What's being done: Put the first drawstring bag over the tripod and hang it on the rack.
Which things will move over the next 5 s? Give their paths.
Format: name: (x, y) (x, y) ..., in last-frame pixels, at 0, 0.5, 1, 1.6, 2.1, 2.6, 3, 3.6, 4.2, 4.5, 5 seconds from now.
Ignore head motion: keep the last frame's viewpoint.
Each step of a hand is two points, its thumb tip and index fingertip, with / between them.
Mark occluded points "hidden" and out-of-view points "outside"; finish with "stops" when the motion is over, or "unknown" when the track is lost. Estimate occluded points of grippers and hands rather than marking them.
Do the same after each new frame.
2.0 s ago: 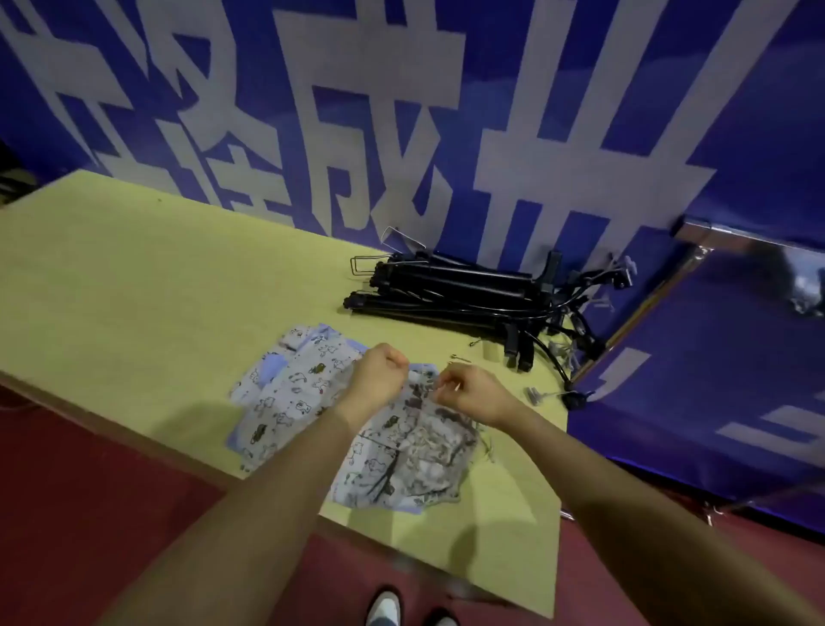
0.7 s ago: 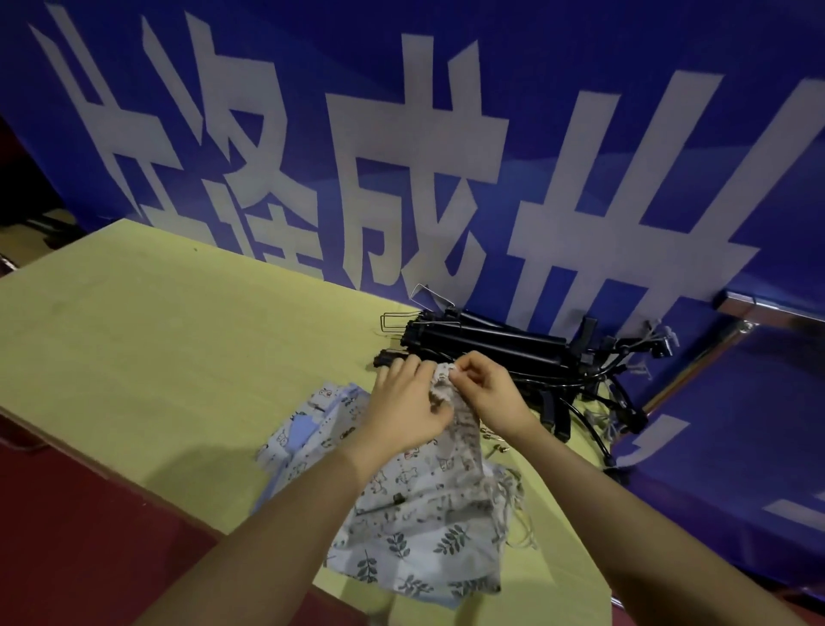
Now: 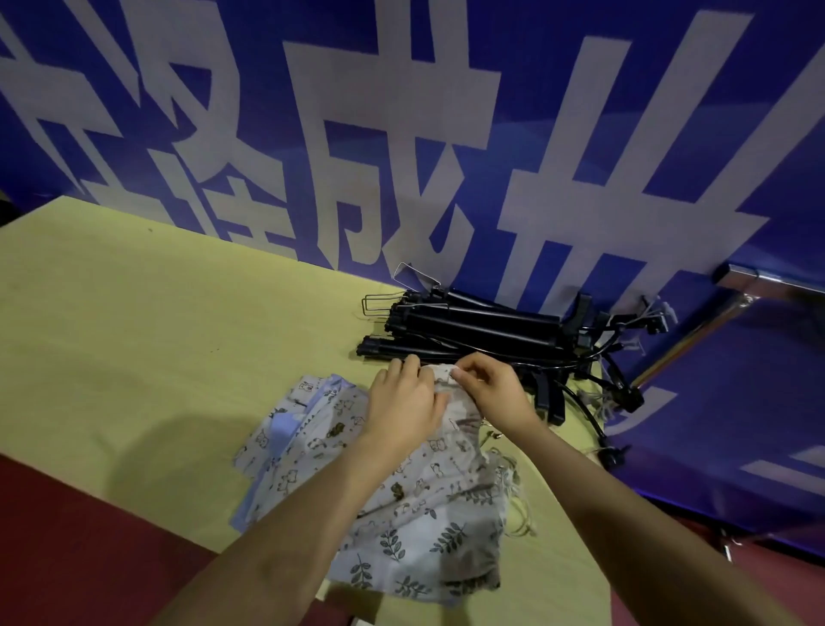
white animal-print drawstring bag: (406, 467) (399, 458) (395, 460) (392, 450) (395, 426) (397, 426) (399, 419) (402, 428) (413, 468) (416, 470) (410, 461)
black tripod-like hand pump: (487, 325) (487, 325) (487, 325) (487, 325) (487, 325) (496, 323) (498, 320) (526, 333) (546, 420) (538, 392) (509, 353)
left hand: (444, 390)/(422, 381) (415, 423)/(430, 374) (425, 400)/(446, 369) (405, 380)/(420, 335) (400, 354)/(410, 313) (404, 342)/(412, 332) (403, 338)/(410, 328) (400, 362)/(412, 313) (411, 416)/(443, 345) (468, 426)/(473, 351) (461, 380)/(442, 349)
right hand: (451, 369)/(452, 377) (494, 395)/(485, 395) (515, 432)/(508, 434) (442, 385)/(438, 379) (459, 372)/(434, 326) (474, 328)/(479, 308) (471, 329)/(475, 306) (506, 333)/(510, 295) (529, 426)/(511, 384) (521, 415)/(504, 378) (513, 388)/(501, 356)

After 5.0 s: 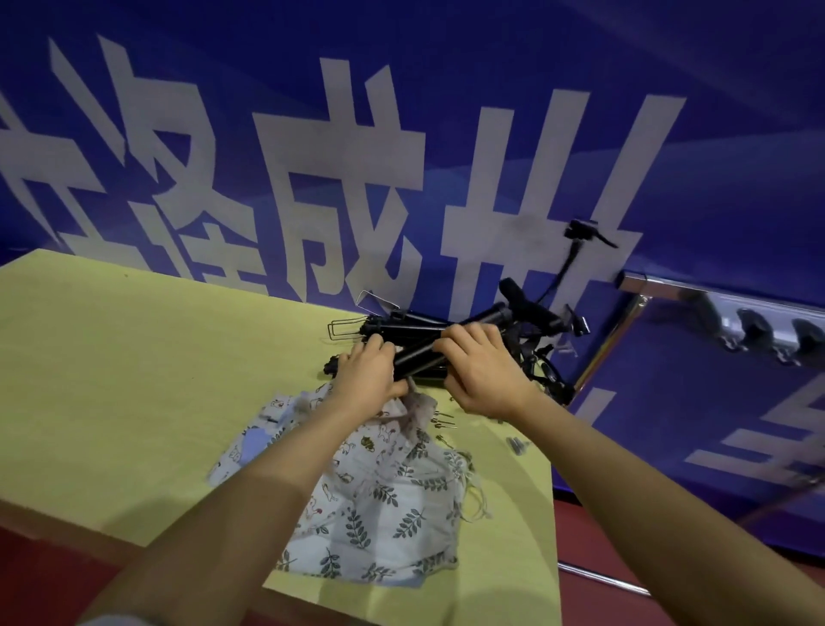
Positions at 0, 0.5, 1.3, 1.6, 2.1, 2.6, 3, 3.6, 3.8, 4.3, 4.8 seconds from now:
white animal-print drawstring bag: (367, 445) (369, 437) (374, 423) (375, 409) (379, 420) (389, 398) (383, 391) (381, 393) (374, 389) (400, 380) (504, 372)
black tripod-like hand pump: (445, 346) (408, 290) (370, 288) (361, 295) (342, 295) (349, 272) (354, 268) (344, 235) (351, 238) (331, 231) (387, 278)
left hand: (410, 375)/(394, 352) (398, 347)/(384, 345) (371, 336)/(361, 305) (340, 300)/(329, 271) (367, 316)/(373, 273) (360, 285)/(370, 258) (375, 276)/(371, 264) (419, 276)/(403, 254) (434, 277)/(413, 259) (411, 253)/(382, 256) (470, 218)/(450, 250)
right hand: (448, 372)/(438, 349) (403, 380)/(418, 400) (355, 307)/(371, 292) (361, 322)/(380, 317) (387, 351)/(385, 325) (426, 312)/(418, 309) (437, 248)/(433, 261) (423, 212)/(423, 223) (409, 175)/(409, 223) (409, 122)/(390, 139) (480, 89)/(530, 153)

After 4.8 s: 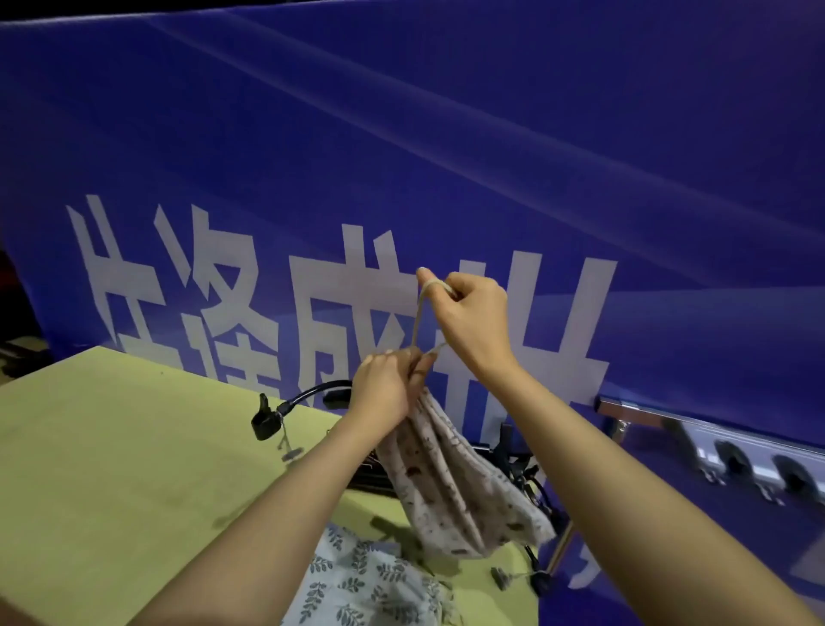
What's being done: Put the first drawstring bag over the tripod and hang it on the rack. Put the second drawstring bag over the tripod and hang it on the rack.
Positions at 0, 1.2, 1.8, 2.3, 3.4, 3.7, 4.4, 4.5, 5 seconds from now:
white animal-print drawstring bag: (451, 484) outside outside outside (630, 584) stops
white leaf-print drawstring bag: (355, 587) (355, 587) (355, 587) (355, 587) (355, 587) (355, 587) (355, 587) (355, 587) (304, 595)
black tripod-like hand pump: (342, 398) (569, 461) (644, 594) outside (710, 586) stops
left hand: (432, 349)/(417, 373) (674, 493)/(648, 522) (764, 581)/(729, 551) (716, 510)/(725, 508) (671, 493)/(673, 489) (648, 507)/(652, 506) (427, 541)/(430, 546) (407, 558)/(413, 564) (431, 588)/(412, 565)
right hand: (425, 270)/(456, 313) (717, 371)/(716, 423) (764, 512)/(746, 501) (748, 515)/(752, 540) (728, 510)/(729, 523) (698, 518)/(689, 528) (478, 565)/(462, 566) (453, 594)/(433, 575) (421, 564)/(420, 573)

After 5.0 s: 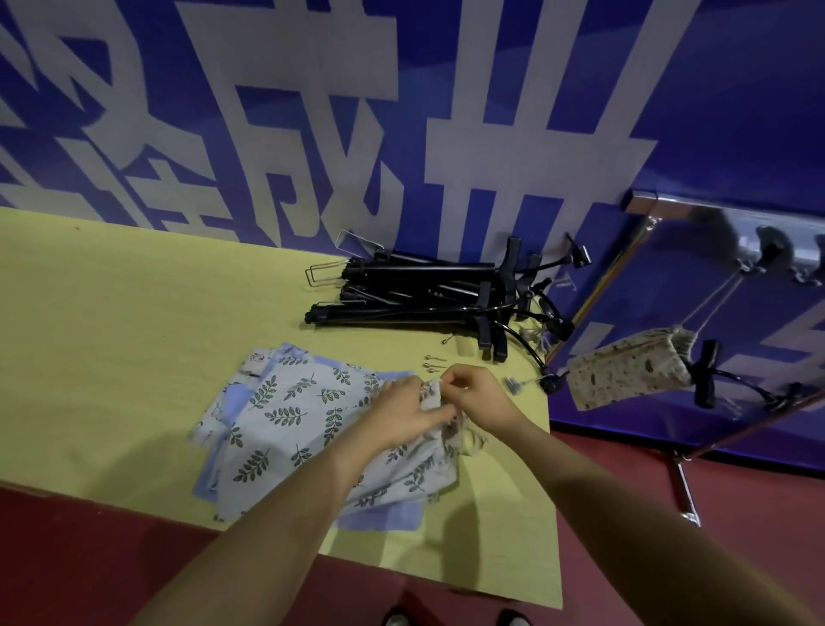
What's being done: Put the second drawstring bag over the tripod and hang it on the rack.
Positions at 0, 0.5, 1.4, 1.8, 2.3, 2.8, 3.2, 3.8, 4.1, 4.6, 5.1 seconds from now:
white leaf-print drawstring bag: (322, 432) (326, 419) (327, 437) (330, 437) (368, 426) (376, 414) (386, 425) (388, 415) (377, 422) (376, 418) (361, 424)
black tripod-like hand pump: (402, 316) (402, 316) (402, 316) (402, 316) (402, 316) (402, 316) (408, 309) (409, 272) (412, 282) (436, 262) (442, 334)
left hand: (454, 406)/(428, 387) (396, 379)/(413, 368) (371, 364)/(380, 330) (380, 363)/(392, 328) (377, 353)/(388, 308) (368, 321)/(376, 300) (372, 323)/(377, 316) (378, 319)/(381, 307) (383, 336)/(378, 316) (400, 353)/(395, 331) (377, 368)/(365, 325)
right hand: (438, 386)/(440, 395) (428, 351)/(432, 351) (449, 369)/(446, 363) (457, 364)/(451, 365) (410, 357)/(416, 358) (426, 303)/(419, 297) (428, 319)/(418, 294) (429, 295)/(429, 266) (432, 302)/(438, 273) (452, 300)/(463, 276) (488, 350)/(474, 316)

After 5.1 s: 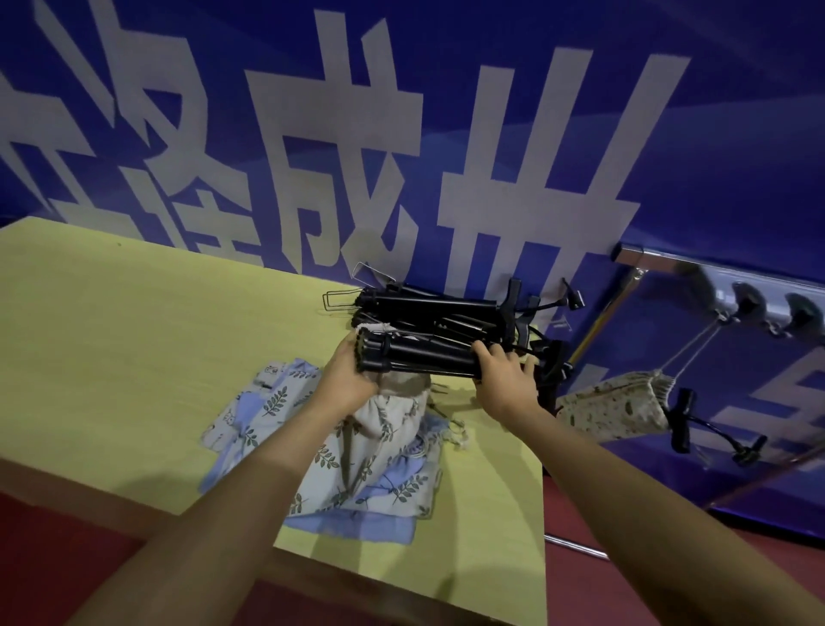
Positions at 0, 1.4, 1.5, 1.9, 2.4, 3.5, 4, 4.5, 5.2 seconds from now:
white leaf-print drawstring bag: (361, 445) (379, 419) (377, 416) (367, 425) (362, 432) (346, 429) (360, 396) (511, 343) outside
black tripod-like hand pump: (445, 358) (431, 279) (425, 272) (390, 280) (395, 292) (372, 320) (372, 284) (489, 235) (745, 361)
left hand: (384, 384)/(376, 345) (424, 324)/(407, 321) (420, 321)/(405, 317) (394, 333)/(375, 327) (392, 335)/(371, 327) (370, 262)/(370, 254) (366, 218)/(364, 208) (490, 170)/(470, 168) (746, 335)/(709, 312)
right hand: (486, 377)/(475, 345) (442, 347)/(451, 320) (425, 349)/(434, 317) (407, 332)/(418, 336) (424, 250)/(418, 253) (432, 296)/(409, 280) (468, 213)/(453, 188) (602, 47)/(585, 51) outside

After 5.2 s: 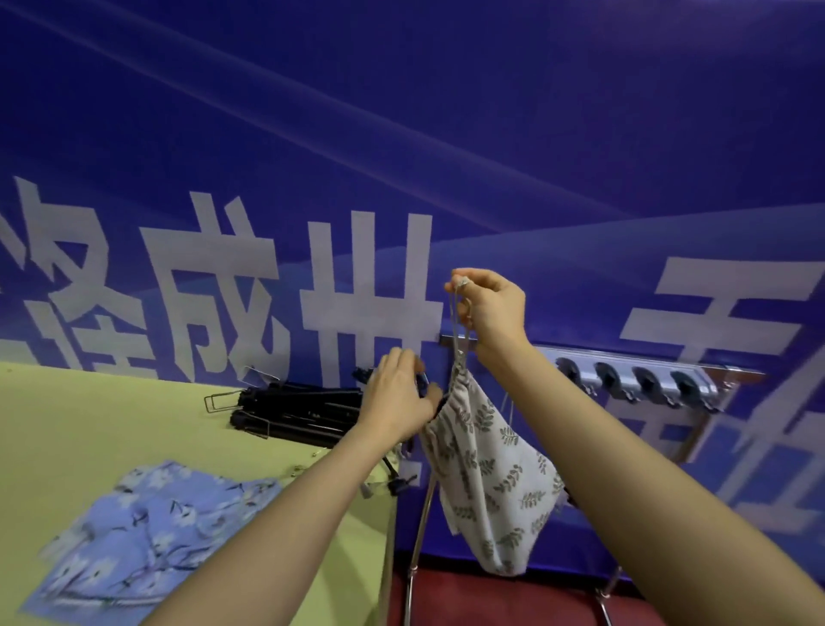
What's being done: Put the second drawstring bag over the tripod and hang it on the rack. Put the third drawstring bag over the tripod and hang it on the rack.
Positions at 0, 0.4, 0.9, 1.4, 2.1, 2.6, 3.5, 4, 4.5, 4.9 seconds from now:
white leaf-print drawstring bag: (487, 471) (508, 514) (506, 537) (546, 578) (534, 506) (511, 493) (512, 518) stops
blue floral drawstring bag: (155, 536) (155, 536) (155, 536) (155, 536) (155, 536) (155, 536) (155, 536) (155, 536) (155, 509) (149, 490)
black tripod-like hand pump: (419, 394) (445, 444) (464, 514) (538, 556) (547, 486) (526, 471) (545, 468) stops
left hand: (439, 380)/(423, 367) (527, 412)/(508, 436) (542, 465)/(504, 469) (574, 467)/(570, 471) (562, 401)/(568, 411) (538, 396)/(547, 404) (418, 422)/(422, 429) (260, 460)/(266, 463) (244, 495)/(246, 485) (239, 455)/(235, 465)
right hand: (458, 282)/(452, 278) (523, 323)/(515, 317) (553, 355)/(548, 349) (584, 430)/(576, 423) (577, 390)/(578, 401) (557, 389)/(552, 393) (448, 431)/(444, 433) (307, 466)/(300, 471) (274, 488)/(274, 486) (250, 453)/(256, 454)

